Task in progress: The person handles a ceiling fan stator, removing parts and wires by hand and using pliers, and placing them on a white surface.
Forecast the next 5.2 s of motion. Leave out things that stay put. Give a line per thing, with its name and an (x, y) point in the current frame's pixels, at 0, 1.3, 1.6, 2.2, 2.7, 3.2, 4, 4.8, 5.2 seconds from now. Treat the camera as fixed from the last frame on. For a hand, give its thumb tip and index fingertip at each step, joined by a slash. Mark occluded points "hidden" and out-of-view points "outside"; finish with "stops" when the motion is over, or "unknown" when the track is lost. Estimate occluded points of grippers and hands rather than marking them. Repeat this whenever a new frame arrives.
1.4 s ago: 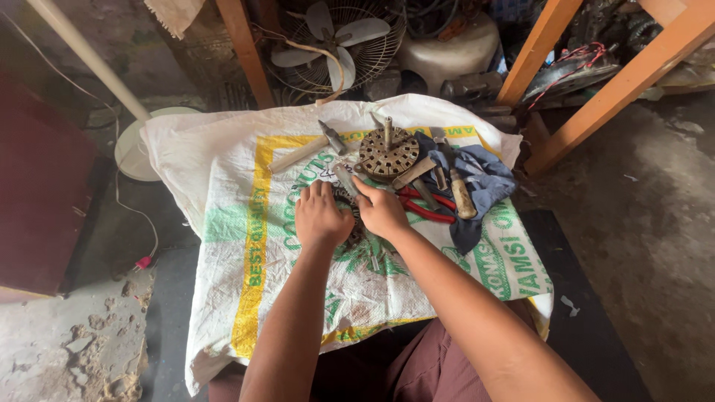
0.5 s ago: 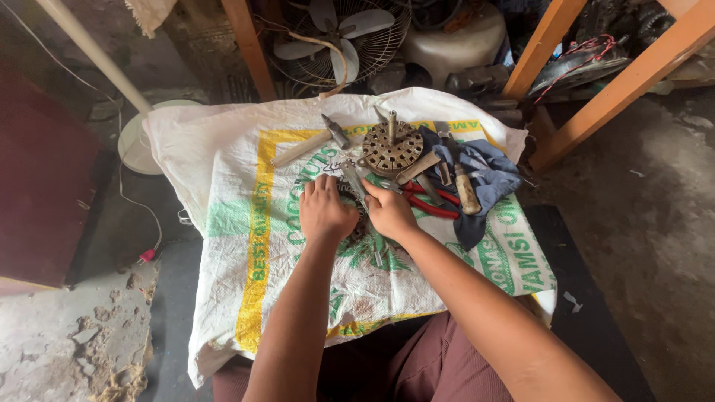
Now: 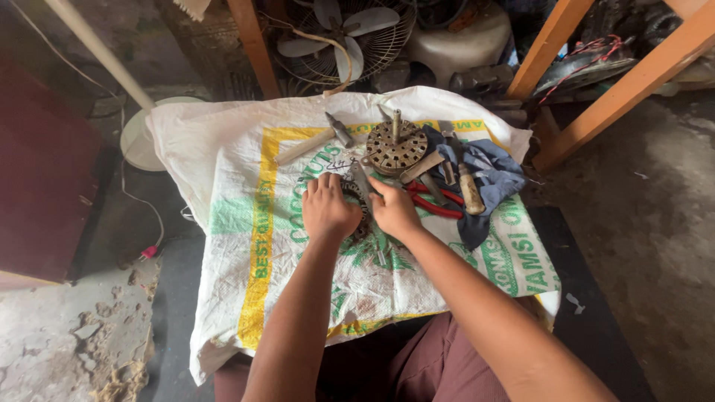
flat metal blade: (365, 191) (362, 185) (369, 198) (357, 185) (363, 192) (363, 189) (356, 180) (359, 187) (367, 190)
left hand: (347, 200)/(335, 182) (353, 198)/(338, 177) (352, 203)/(337, 179) (364, 212)/(334, 170) (369, 229)/(330, 173) stops
right hand: (373, 198)/(370, 178) (372, 188)/(362, 168) (380, 203)/(370, 184) (368, 187)/(358, 170) (372, 196)/(366, 182) (369, 190)/(363, 176) (366, 183)/(356, 167) (372, 193)/(359, 180) (376, 202)/(387, 176)

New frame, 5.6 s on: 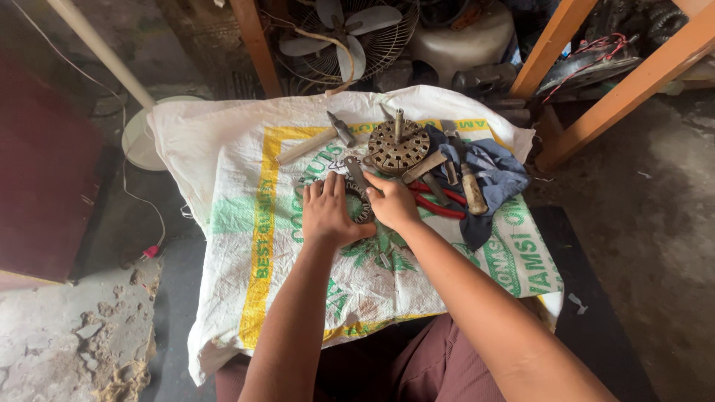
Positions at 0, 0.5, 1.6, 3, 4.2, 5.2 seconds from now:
flat metal blade: (361, 181) (366, 185) (369, 188) (376, 208) (382, 177) (376, 175)
left hand: (370, 228)/(336, 173) (369, 232)/(339, 173) (372, 232)/(341, 173) (373, 230)/(338, 173) (372, 228)/(336, 172) (356, 192)/(368, 191)
right hand: (366, 188)/(363, 169) (372, 195)/(370, 176) (380, 203)/(378, 185) (385, 220)/(385, 200) (391, 193)/(389, 196) (390, 192)/(391, 190)

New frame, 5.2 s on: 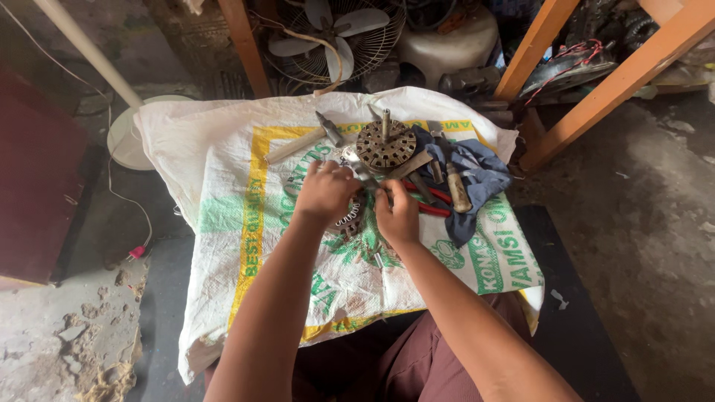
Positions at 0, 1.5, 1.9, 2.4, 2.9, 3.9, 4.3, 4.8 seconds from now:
left hand: (345, 190)/(357, 189) (336, 202)/(353, 192) (340, 203)/(350, 191) (332, 190)/(318, 168) (336, 197)/(326, 173) (364, 231)/(336, 173) (363, 226)/(331, 171) (362, 222)/(328, 172)
right hand: (379, 190)/(379, 189) (378, 186)/(379, 183) (369, 200)/(370, 181) (360, 198)/(365, 177) (364, 203)/(363, 179) (360, 186)/(358, 168) (365, 198)/(365, 180) (369, 203)/(365, 181)

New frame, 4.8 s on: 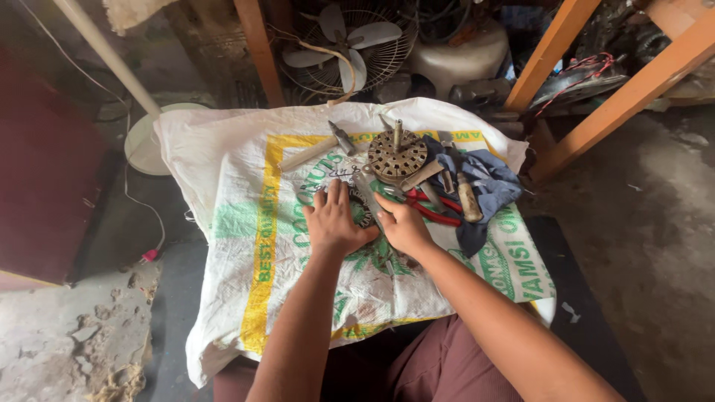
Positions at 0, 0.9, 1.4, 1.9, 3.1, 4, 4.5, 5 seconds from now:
right hand: (379, 213)/(375, 192) (376, 205)/(375, 186) (379, 206)/(376, 193) (378, 206)/(373, 192) (378, 205)/(371, 190) (373, 195)/(364, 180) (371, 194)/(364, 180) (377, 208)/(372, 192)

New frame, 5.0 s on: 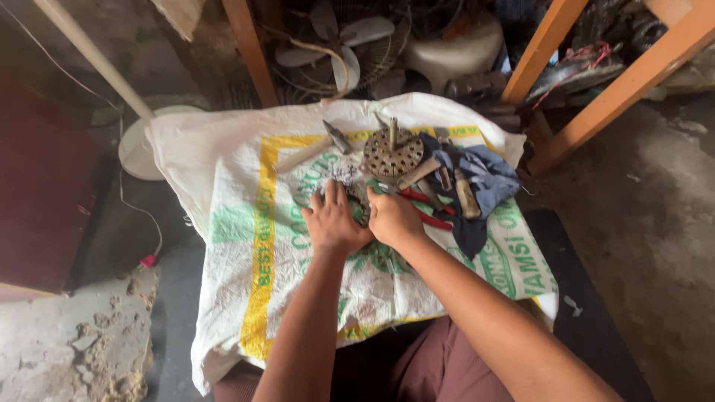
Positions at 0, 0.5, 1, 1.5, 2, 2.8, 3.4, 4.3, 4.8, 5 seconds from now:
flat metal blade: (363, 197) (358, 186) (355, 181) (356, 184) (375, 200) (381, 188) (379, 192) stops
left hand: (369, 226)/(334, 179) (374, 226)/(335, 179) (371, 232)/(336, 181) (374, 231)/(335, 183) (374, 229)/(335, 179) (367, 199)/(337, 180) (357, 203)/(353, 181) (358, 198)/(361, 195) (359, 207)/(357, 200) (358, 201)/(359, 197)
right hand: (373, 205)/(368, 189) (368, 193)/(360, 176) (367, 187)/(359, 172) (365, 191)/(358, 174) (385, 202)/(376, 190) (391, 197)/(389, 186) stops

